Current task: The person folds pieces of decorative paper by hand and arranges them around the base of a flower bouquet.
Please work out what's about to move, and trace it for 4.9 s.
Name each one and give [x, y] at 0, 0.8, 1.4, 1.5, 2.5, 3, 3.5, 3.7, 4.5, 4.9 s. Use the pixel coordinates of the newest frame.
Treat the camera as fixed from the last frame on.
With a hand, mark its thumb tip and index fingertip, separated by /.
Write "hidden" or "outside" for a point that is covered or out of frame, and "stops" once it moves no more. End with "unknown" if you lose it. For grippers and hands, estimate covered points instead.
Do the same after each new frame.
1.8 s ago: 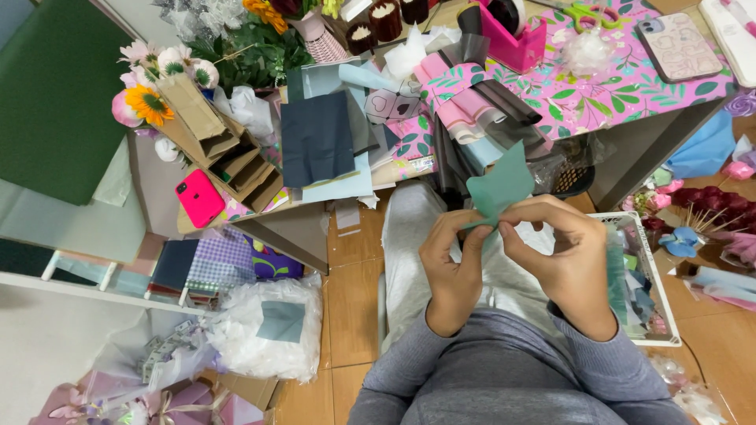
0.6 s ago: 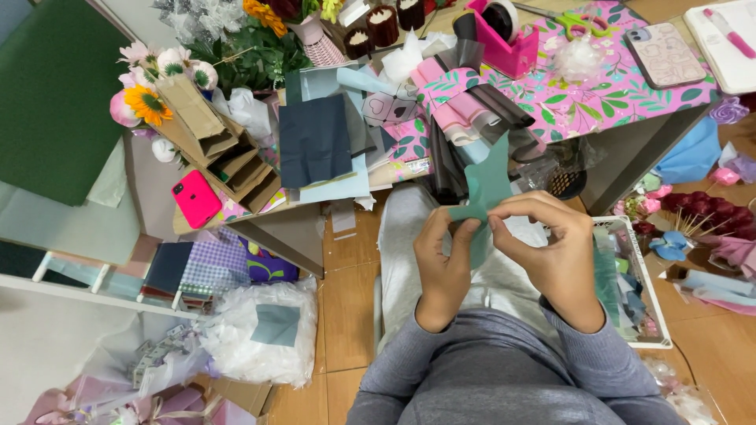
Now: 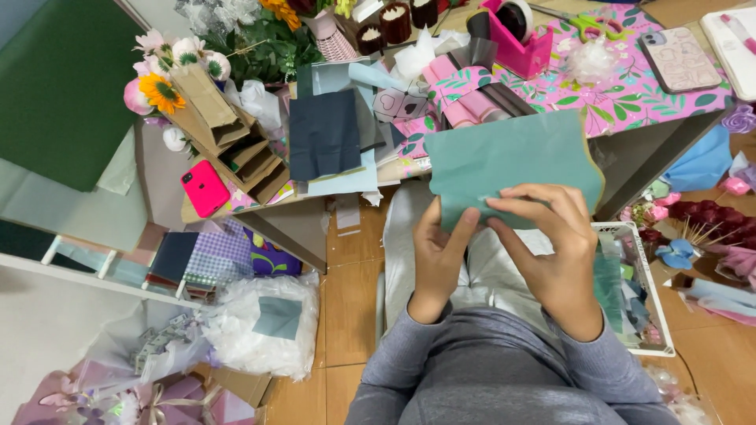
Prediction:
teal paper sheet with gold edge: [514, 163] [486, 186] [486, 186] [486, 189] [490, 193] [489, 194] [468, 190] [469, 199] [472, 194] [470, 189]
left hand: [477, 208]/[477, 203] [478, 224]/[472, 253] [480, 225]/[473, 257] [481, 224]/[474, 256] [472, 221]/[480, 243] [472, 223]/[478, 242] [476, 221]/[461, 249] [476, 221]/[460, 251] [483, 226]/[471, 246] [478, 222]/[467, 250]
right hand: [493, 213]/[490, 199] [499, 221]/[496, 222] [497, 225]/[493, 221] [499, 221]/[494, 220] [503, 224]/[497, 225] [503, 224]/[496, 226] [492, 221]/[491, 219] [490, 220]/[491, 218] [497, 212]/[501, 218] [492, 214]/[494, 216]

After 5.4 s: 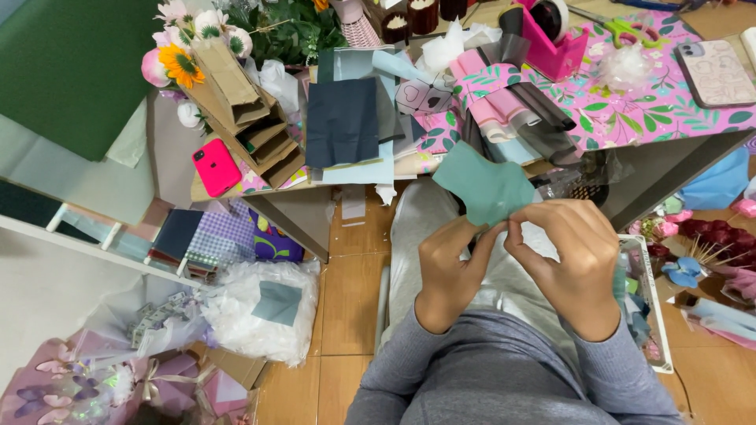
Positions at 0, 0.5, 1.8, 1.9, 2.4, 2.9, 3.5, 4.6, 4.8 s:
teal paper sheet with gold edge: [486, 187] [494, 192] [533, 156] [535, 156] [526, 162] [522, 167] [557, 171] [556, 183] [558, 178]
left hand: [498, 225]/[493, 242] [499, 224]/[483, 246] [513, 255]/[507, 238] [518, 256]/[491, 218] [502, 234]/[502, 231] [503, 240]/[504, 234] [500, 229]/[505, 227] stops
right hand: [517, 213]/[519, 220] [517, 212]/[523, 218] [525, 233]/[540, 221] [515, 237]/[539, 220] [515, 229]/[527, 217] [520, 228]/[522, 222] [519, 235]/[530, 234] [514, 234]/[524, 229] [508, 233]/[525, 231]

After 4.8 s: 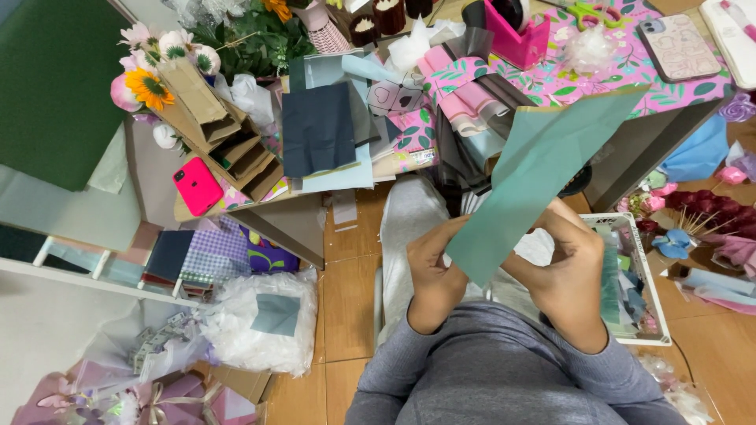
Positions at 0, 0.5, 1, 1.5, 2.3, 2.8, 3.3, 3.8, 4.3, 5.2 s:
teal paper sheet with gold edge: [529, 175] [532, 171] [529, 165] [513, 146] [490, 123] [505, 155] [502, 158] [508, 144] [512, 146] [519, 140]
left hand: [480, 232]/[483, 223] [478, 229]/[484, 219] [468, 223]/[476, 219] [456, 205]/[457, 196] [468, 211]/[468, 203] [466, 224]/[474, 213] [470, 209]/[474, 211] [482, 210]/[479, 217] [485, 211]/[479, 221] [484, 213]/[487, 225]
right hand: [486, 234]/[501, 231] [484, 231]/[503, 229] [496, 221]/[497, 221] [526, 201]/[529, 192] [483, 216]/[492, 206] [497, 223]/[500, 221] [496, 216]/[497, 218] [513, 208]/[512, 210] [515, 207]/[518, 210] [506, 206]/[509, 207]

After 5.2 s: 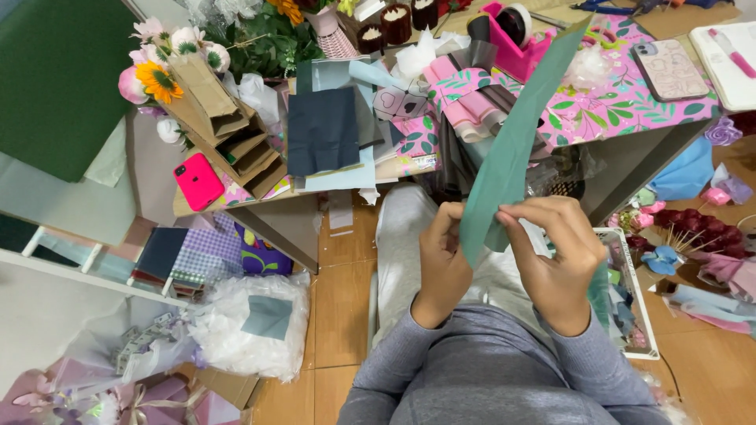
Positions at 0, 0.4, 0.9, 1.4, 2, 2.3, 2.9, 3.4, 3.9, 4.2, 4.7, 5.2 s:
teal paper sheet with gold edge: [515, 144] [531, 140] [534, 141] [558, 142] [530, 130] [518, 136] [517, 145] [519, 151] [458, 169] [458, 173] stops
left hand: [480, 213]/[483, 225] [484, 213]/[479, 231] [479, 216]/[474, 234] [473, 221]/[471, 242] [468, 214]/[480, 216] [467, 222]/[478, 220] [475, 220]/[475, 235] [500, 237]/[476, 217] [459, 236]/[437, 190] [475, 219]/[453, 195] [480, 216]/[456, 197] [473, 215]/[447, 193]
right hand: [502, 207]/[504, 208] [505, 206]/[509, 206] [509, 205]/[511, 207] [524, 213]/[518, 218] [480, 210]/[503, 197] [497, 206]/[503, 208] [485, 206]/[505, 189] [500, 199]/[500, 204] [498, 207]/[486, 220] [503, 208]/[503, 211] [517, 197]/[517, 198] [546, 178]/[544, 181]

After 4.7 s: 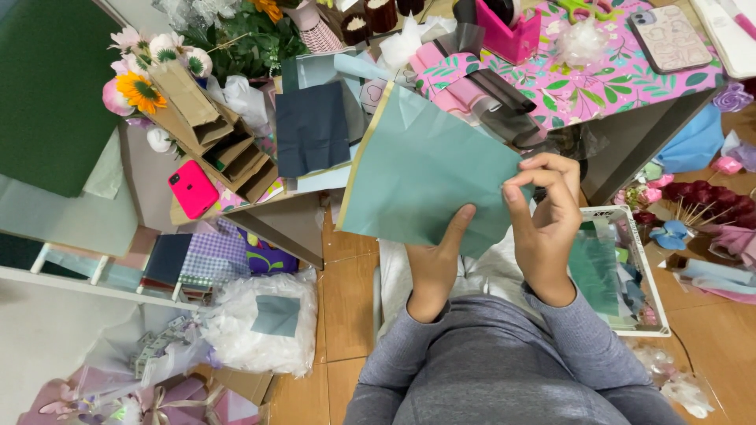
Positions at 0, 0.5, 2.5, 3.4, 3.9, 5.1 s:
teal paper sheet with gold edge: [428, 171] [429, 173] [316, 191] [294, 139] stops
bouquet wrapped in pink, black and blue paper: [456, 76] [456, 76] [456, 76] [465, 125] [466, 119] [467, 183]
left hand: [472, 204]/[447, 185] [465, 203]/[438, 182] [354, 209]/[341, 179] [420, 149]/[421, 150] [484, 123]/[417, 104] [440, 204]/[452, 185]
right hand: [508, 182]/[509, 183] [537, 160]/[537, 164] [614, 150]/[617, 130] [473, 120]/[493, 134] [457, 150]/[506, 107] [509, 219]/[497, 201]

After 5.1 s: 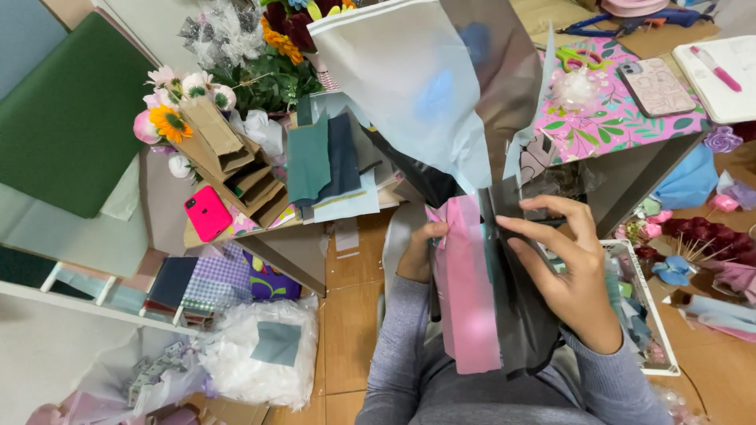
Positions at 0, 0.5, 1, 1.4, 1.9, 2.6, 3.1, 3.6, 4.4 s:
bouquet wrapped in pink, black and blue paper: [475, 203] [478, 215] [486, 214] [488, 213] [494, 212] [480, 219] [485, 211] stops
left hand: [446, 228]/[457, 210] [470, 243]/[447, 248] [475, 236]/[477, 216] [476, 232]/[482, 211] [478, 224]/[455, 229] [449, 219]/[472, 221] [481, 232]/[461, 205] [476, 224]/[451, 212] [469, 216]/[454, 192]
right hand: [514, 237]/[503, 220] [506, 241]/[509, 236] [512, 241]/[516, 242] [518, 234]/[520, 238] [504, 232]/[513, 229] [463, 227]/[469, 236] [477, 232]/[489, 233] [493, 225]/[493, 242] [505, 241]/[493, 251]

